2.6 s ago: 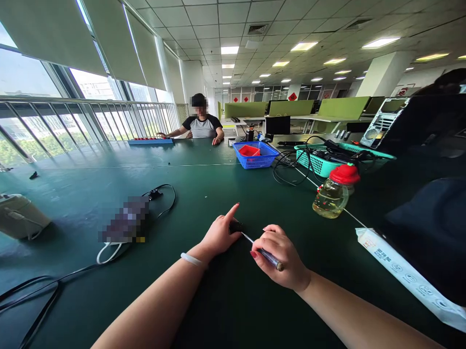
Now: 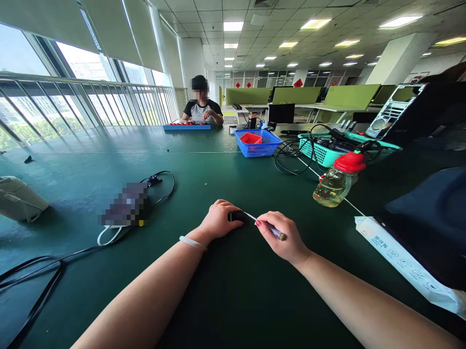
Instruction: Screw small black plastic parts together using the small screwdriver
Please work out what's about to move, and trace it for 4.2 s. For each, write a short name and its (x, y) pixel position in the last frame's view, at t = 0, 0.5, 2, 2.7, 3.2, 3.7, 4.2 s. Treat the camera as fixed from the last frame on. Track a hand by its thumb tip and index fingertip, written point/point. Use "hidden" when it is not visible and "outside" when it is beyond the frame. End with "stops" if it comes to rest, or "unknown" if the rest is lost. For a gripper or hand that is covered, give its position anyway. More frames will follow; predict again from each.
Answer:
small silver screwdriver: (267, 226) (268, 228) (259, 240) (261, 239) (260, 234) (274, 219) (268, 225)
right hand: (258, 221)/(256, 227) (262, 224)/(259, 231) (252, 235)/(251, 242) (252, 233)/(251, 239) (251, 230)/(249, 236) (270, 206)/(264, 220) (263, 218)/(257, 229)

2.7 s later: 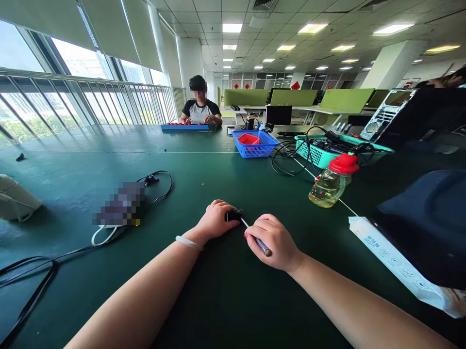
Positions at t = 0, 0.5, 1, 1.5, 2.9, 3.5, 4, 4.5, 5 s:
small silver screwdriver: (257, 238) (256, 234) (270, 220) (264, 225) (255, 237) (256, 225) (258, 234) (250, 244) (250, 245)
small black plastic piece: hidden hidden hidden hidden (240, 210) (251, 210) stops
right hand: (249, 232)/(247, 239) (248, 230)/(246, 236) (267, 207)/(261, 220) (259, 218)/(254, 229) (247, 232)/(244, 238) (250, 224)/(245, 223) (250, 228)/(251, 235) (244, 240)/(244, 243) (244, 244)/(243, 245)

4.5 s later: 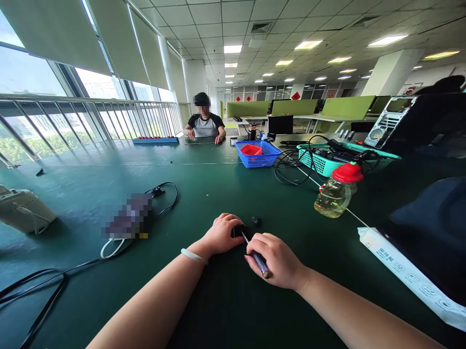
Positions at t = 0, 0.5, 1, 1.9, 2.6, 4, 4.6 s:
small silver screwdriver: (256, 257) (257, 258) (273, 250) (261, 255) stops
right hand: (250, 253)/(251, 256) (250, 257)/(249, 258) (265, 246)/(261, 246) (252, 246)/(253, 255) stops

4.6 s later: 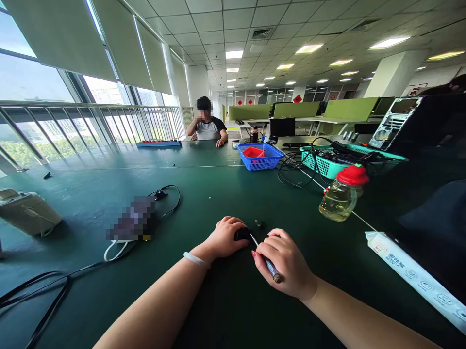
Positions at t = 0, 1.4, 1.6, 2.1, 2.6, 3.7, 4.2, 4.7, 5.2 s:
small silver screwdriver: (267, 261) (267, 257) (266, 257) (265, 258) (266, 257) (270, 252) (270, 253) (278, 240) (275, 244)
right hand: (257, 250)/(260, 261) (259, 248)/(255, 254) (259, 248)/(255, 255) (257, 247)/(256, 256) (257, 246)/(258, 256) (262, 240)/(263, 253) (262, 242)/(264, 254) (267, 227)/(270, 244) (265, 232)/(274, 250)

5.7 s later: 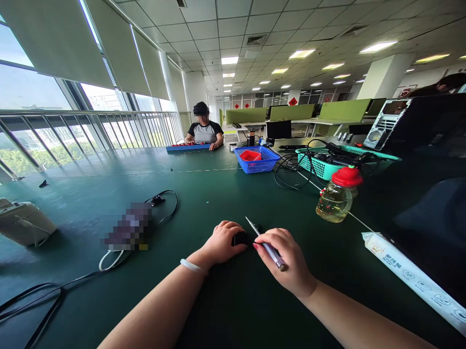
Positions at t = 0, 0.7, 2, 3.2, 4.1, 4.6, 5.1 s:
small silver screwdriver: (267, 247) (269, 241) (269, 242) (267, 243) (282, 227) (282, 225) (277, 228)
left hand: (247, 248)/(245, 234) (248, 251)/(247, 234) (249, 251)/(246, 234) (251, 240)/(254, 229) (233, 228)/(231, 226) (256, 249)/(256, 236) (248, 244)/(246, 233)
right hand: (260, 242)/(257, 243) (261, 238)/(259, 242) (259, 238)/(257, 246) (261, 240)/(256, 243) (275, 225)/(271, 227) (278, 218)/(275, 223) (273, 221)/(270, 228)

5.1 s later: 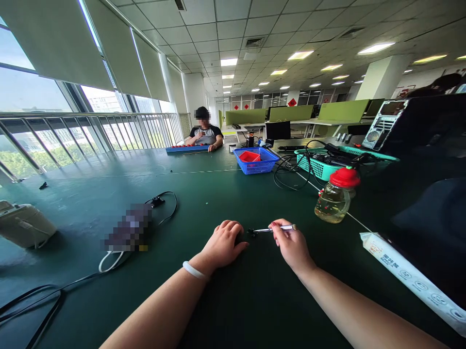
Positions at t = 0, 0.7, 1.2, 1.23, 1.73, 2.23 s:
black plastic housing: (241, 238) (238, 240) (198, 264) (189, 269) (104, 273) (104, 290)
left hand: (247, 245)/(245, 234) (244, 241)/(242, 236) (201, 268)/(202, 263) (193, 271)/(194, 265) (107, 269)/(109, 263) (71, 279)/(84, 273)

